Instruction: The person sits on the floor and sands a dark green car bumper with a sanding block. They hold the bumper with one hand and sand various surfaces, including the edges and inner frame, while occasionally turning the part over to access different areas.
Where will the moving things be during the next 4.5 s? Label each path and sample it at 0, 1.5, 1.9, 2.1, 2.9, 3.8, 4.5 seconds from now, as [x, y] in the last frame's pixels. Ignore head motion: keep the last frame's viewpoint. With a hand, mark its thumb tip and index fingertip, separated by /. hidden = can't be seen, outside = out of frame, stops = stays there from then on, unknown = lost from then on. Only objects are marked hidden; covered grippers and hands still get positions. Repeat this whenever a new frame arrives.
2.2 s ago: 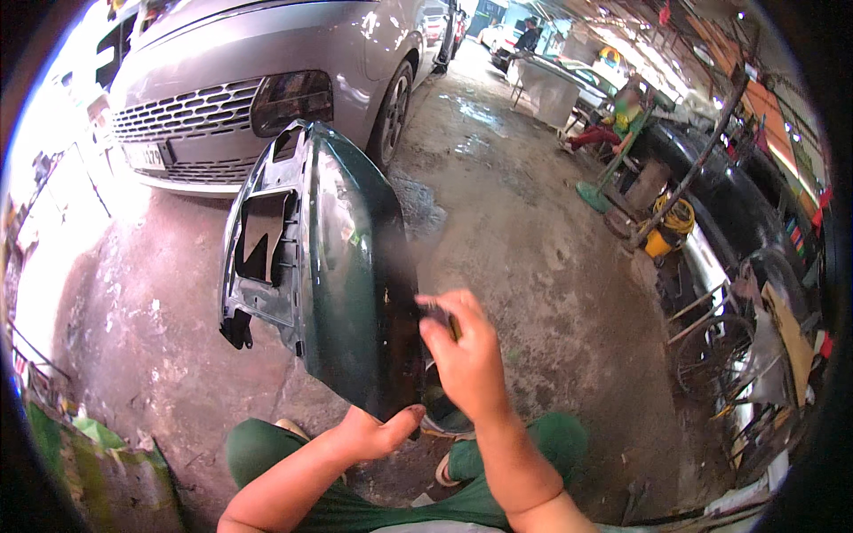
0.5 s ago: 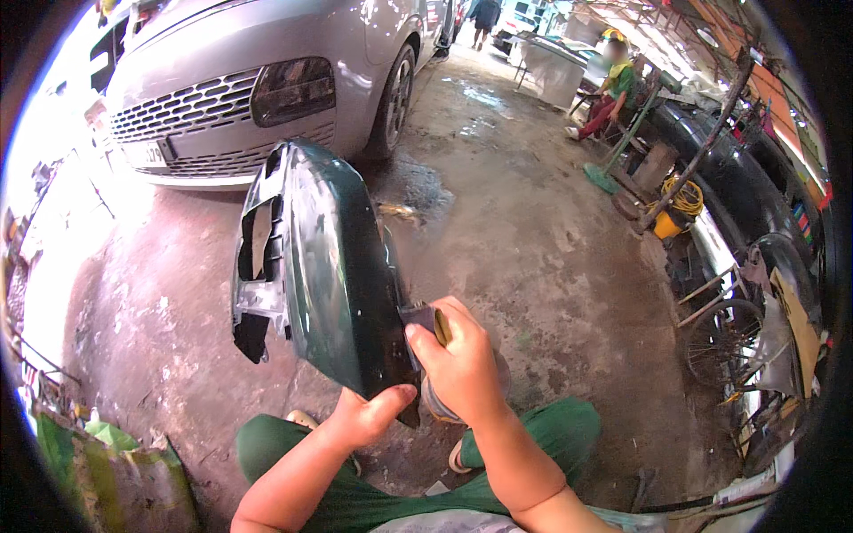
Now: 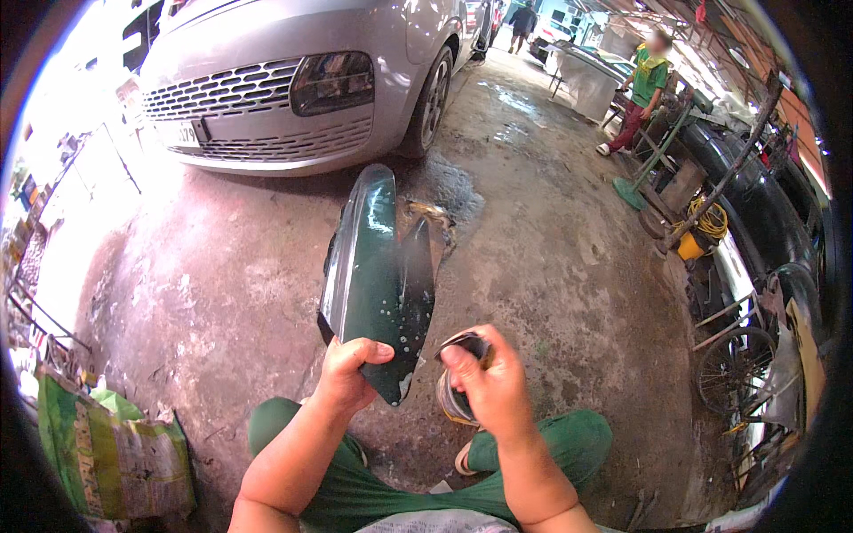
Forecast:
dark green plastic bumper panel: [375, 282] [396, 296] [421, 306] [431, 311] [416, 313] [426, 315] [412, 298]
yellow sanding block with sandpaper: [465, 349] [513, 342] [595, 302] [587, 300] [575, 288] [578, 294] [553, 268]
left hand: [385, 354]/[401, 302] [398, 364]/[413, 317] [423, 373]/[435, 336] [423, 373]/[434, 337] [415, 370]/[425, 338] [409, 368]/[423, 332] [382, 320]/[401, 300]
right hand: [443, 356]/[450, 348] [487, 340]/[509, 335] [598, 287]/[594, 286] [590, 294]/[588, 285] [581, 289]/[581, 282] [591, 285]/[585, 282] [556, 253]/[560, 244]

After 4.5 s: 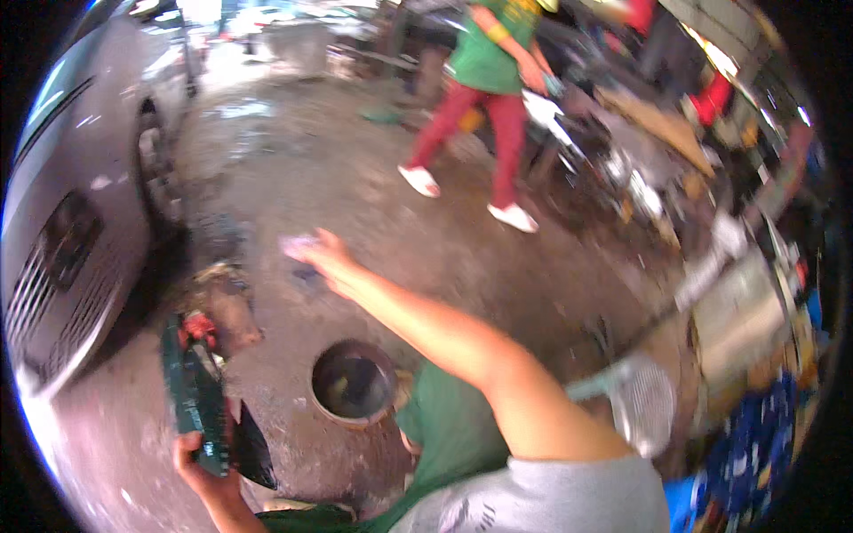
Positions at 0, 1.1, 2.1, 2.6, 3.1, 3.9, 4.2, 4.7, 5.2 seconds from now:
dark green plastic bumper panel: [200, 397] [180, 408] [168, 395] [180, 396] [179, 393] [193, 352] [206, 342] [208, 397] [237, 423]
yellow sanding block with sandpaper: [301, 256] [361, 383] [237, 406] [216, 326] [220, 344] [260, 309] [276, 301] [285, 430] [252, 409]
left hand: [191, 437]/[199, 402] [189, 458]/[182, 411] [211, 453]/[198, 409] [212, 497]/[190, 423] [208, 510]/[181, 431] [292, 473]/[278, 439] [298, 465]/[289, 437] [251, 443]/[243, 411] [263, 461]/[262, 415]
right hand: [290, 243]/[295, 228] [363, 395]/[365, 394] [222, 433]/[241, 423] [194, 340]/[204, 345] [195, 338]/[195, 340] [244, 321]/[248, 322] [259, 315]/[261, 320] [271, 432]/[280, 425] [257, 402]/[232, 399]

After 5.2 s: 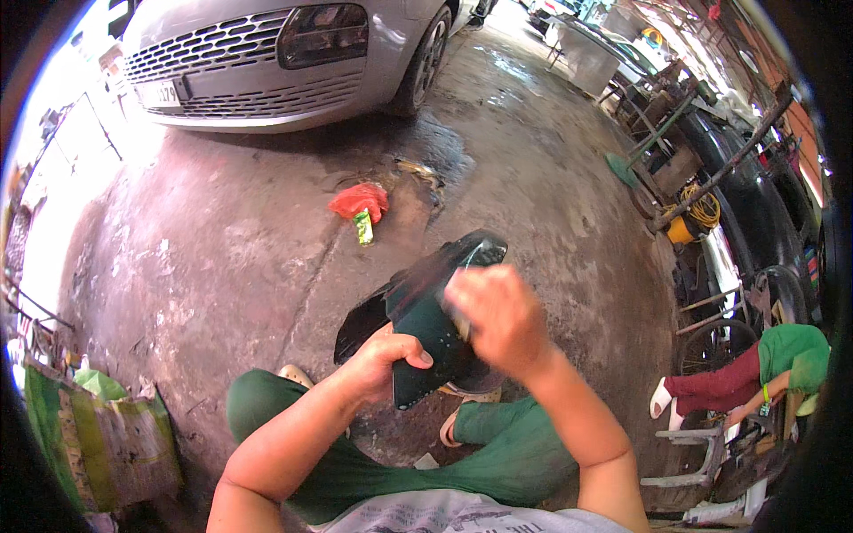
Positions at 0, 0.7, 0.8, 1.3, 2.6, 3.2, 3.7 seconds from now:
dark green plastic bumper panel: [424, 313] [432, 318] [422, 308] [436, 307] [419, 284] [417, 278] [415, 275]
yellow sanding block with sandpaper: [460, 317] [480, 273] [441, 329] [495, 268] [452, 329] [462, 306] [431, 351]
left hand: [422, 364]/[447, 326] [423, 384]/[442, 351] [428, 388]/[445, 353] [420, 387]/[442, 342] [411, 298]/[434, 302] [396, 302]/[422, 307] [399, 311]/[419, 306]
right hand: [466, 315]/[454, 296] [484, 301]/[471, 282] [464, 342]/[444, 323] [495, 298]/[479, 277] [454, 361]/[439, 337] [461, 335]/[452, 310] [451, 353]/[441, 326]

